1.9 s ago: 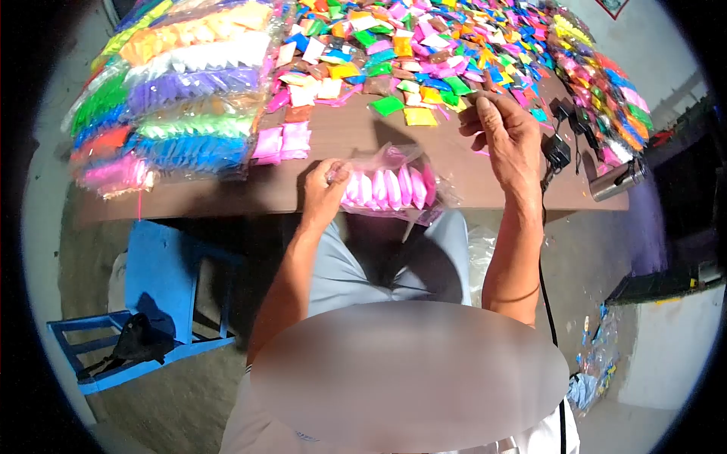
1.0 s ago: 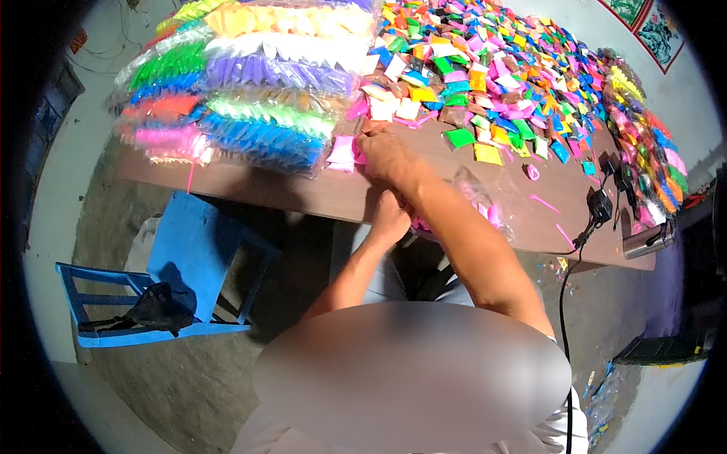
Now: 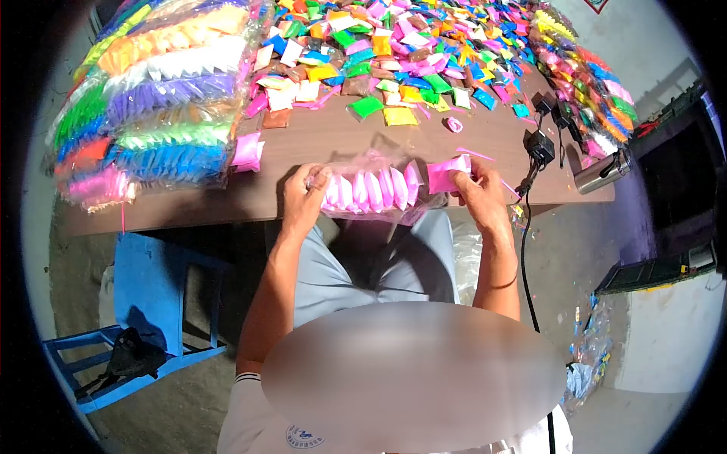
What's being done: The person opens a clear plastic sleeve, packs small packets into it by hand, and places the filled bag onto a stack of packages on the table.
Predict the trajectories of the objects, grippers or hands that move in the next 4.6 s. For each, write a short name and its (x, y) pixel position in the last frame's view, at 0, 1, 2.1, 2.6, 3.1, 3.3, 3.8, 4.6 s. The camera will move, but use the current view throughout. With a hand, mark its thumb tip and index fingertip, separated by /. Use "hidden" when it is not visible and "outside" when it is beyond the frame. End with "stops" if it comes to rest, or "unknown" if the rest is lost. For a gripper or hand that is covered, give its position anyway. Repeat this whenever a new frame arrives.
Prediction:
clear plastic sleeve of pink packets: (373, 188) (374, 189) (384, 185) (393, 182) (373, 189) (374, 189) (370, 189) (367, 190)
small stack of pink packets: (448, 174) (423, 185) hidden hidden hidden hidden hidden hidden
pink packet: (247, 149) (247, 149) (237, 163) (288, 140) (436, 171) (419, 179) (411, 184) (410, 185)
right hand: (452, 175)/(451, 167) (431, 185)/(440, 181) (245, 158)/(242, 141) (291, 143)/(294, 142) (447, 164)/(442, 169) (425, 170)/(429, 176) (414, 178)/(426, 175) (409, 186)/(420, 185)

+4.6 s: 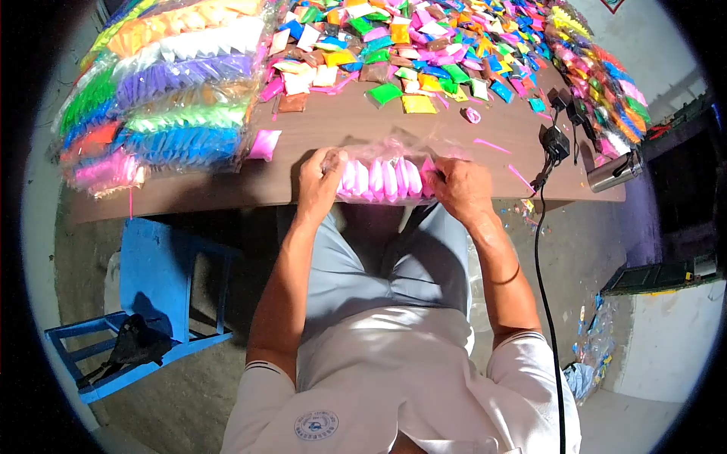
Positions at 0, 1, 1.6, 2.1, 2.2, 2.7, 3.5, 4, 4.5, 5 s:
clear plastic sleeve of pink packets: (386, 177) (409, 172) (403, 176) (396, 176) (398, 175) (395, 174) (391, 171) (396, 171) stops
pink packet: (265, 144) (265, 144) (238, 160) (393, 165) (378, 166) (375, 164) (371, 177) (374, 180) stops
left hand: (345, 156)/(341, 155) (346, 157)/(339, 144) (342, 158)/(337, 153) (344, 154)/(342, 152) (345, 155)/(343, 153) (345, 156)/(343, 154) (334, 151)/(343, 156) (331, 150)/(343, 156) (327, 148)/(340, 160) (324, 144)/(341, 157)
right hand: (429, 174)/(440, 174) (287, 139)/(286, 129) (242, 163)/(244, 159) (405, 160)/(401, 169) (390, 161)/(392, 170) (382, 161)/(395, 166) (370, 178)/(386, 171) (374, 170)/(387, 172) (379, 171)/(385, 164) (378, 177)/(384, 169)

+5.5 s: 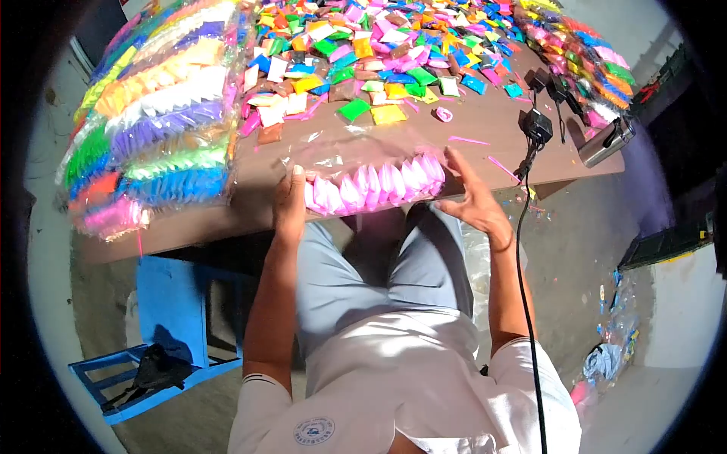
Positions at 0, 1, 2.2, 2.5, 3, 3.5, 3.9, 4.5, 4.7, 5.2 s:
clear plastic sleeve of pink packets: (373, 185) (362, 173) (364, 165) (355, 170) (355, 163) (356, 167) (357, 171) (364, 173) (367, 172) (362, 176)
left hand: (298, 168)/(314, 179) (289, 155)/(298, 166) (294, 156)/(301, 168) (271, 156)/(283, 167) (334, 170)/(328, 163) (328, 161)/(327, 164) (327, 163)/(323, 174) (342, 170)/(331, 170) stops
right hand: (439, 203)/(451, 150) (422, 142)/(418, 130) (417, 128)/(421, 114) (391, 168)/(393, 147) (364, 164)/(369, 131) (336, 168)/(342, 148) (346, 161)/(348, 156) (396, 157)/(409, 153) (395, 157)/(405, 145) (365, 173)/(372, 159)

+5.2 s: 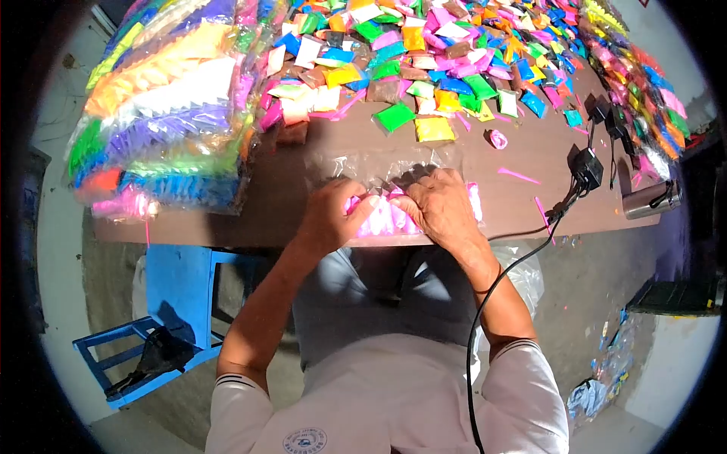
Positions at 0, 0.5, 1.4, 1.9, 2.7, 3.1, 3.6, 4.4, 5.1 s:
right hand: (398, 210)/(409, 191) (380, 208)/(395, 202) (392, 203)/(398, 180) (388, 200)/(396, 193) (422, 194)/(433, 169) (394, 199)/(409, 198) (435, 199)/(445, 193) (404, 207)/(422, 199) (481, 235)/(488, 218)

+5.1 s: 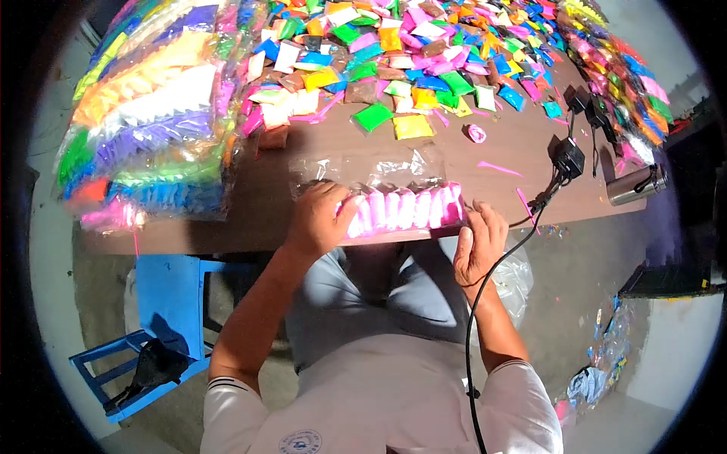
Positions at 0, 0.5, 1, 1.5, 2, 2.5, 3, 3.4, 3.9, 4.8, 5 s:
right hand: (463, 227)/(469, 210) (376, 194)/(383, 170) (415, 185)/(422, 177) (376, 349)/(345, 365) (450, 433)/outside (402, 349)/(396, 348) (420, 228)/(429, 193) (397, 204)/(408, 198) (376, 213)/(381, 200) (363, 167)/(362, 160) (365, 183)/(363, 180)

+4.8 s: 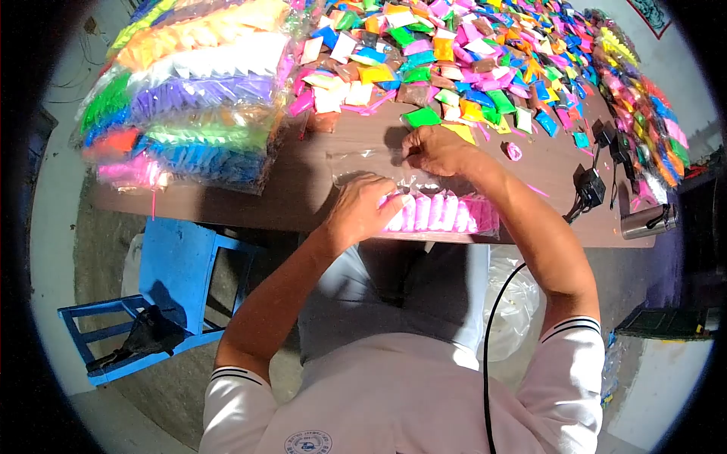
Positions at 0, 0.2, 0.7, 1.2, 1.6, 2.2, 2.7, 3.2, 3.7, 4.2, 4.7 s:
left hand: (403, 200)/(386, 197) (402, 197)/(386, 196) (398, 196)/(391, 194) (331, 177)/(329, 186) (343, 171)/(338, 189) (339, 194)/(338, 202) (336, 196)/(333, 208) (334, 201)/(331, 214) stops
right hand: (410, 164)/(410, 158) (413, 179)/(412, 177) (418, 202)/(411, 186) (420, 209)/(406, 198) (414, 218)/(405, 206) (430, 224)/(432, 213) (519, 181)/(513, 211) (503, 196)/(499, 206) (490, 207)/(497, 210) (481, 226)/(482, 197) (439, 239)/(430, 215)

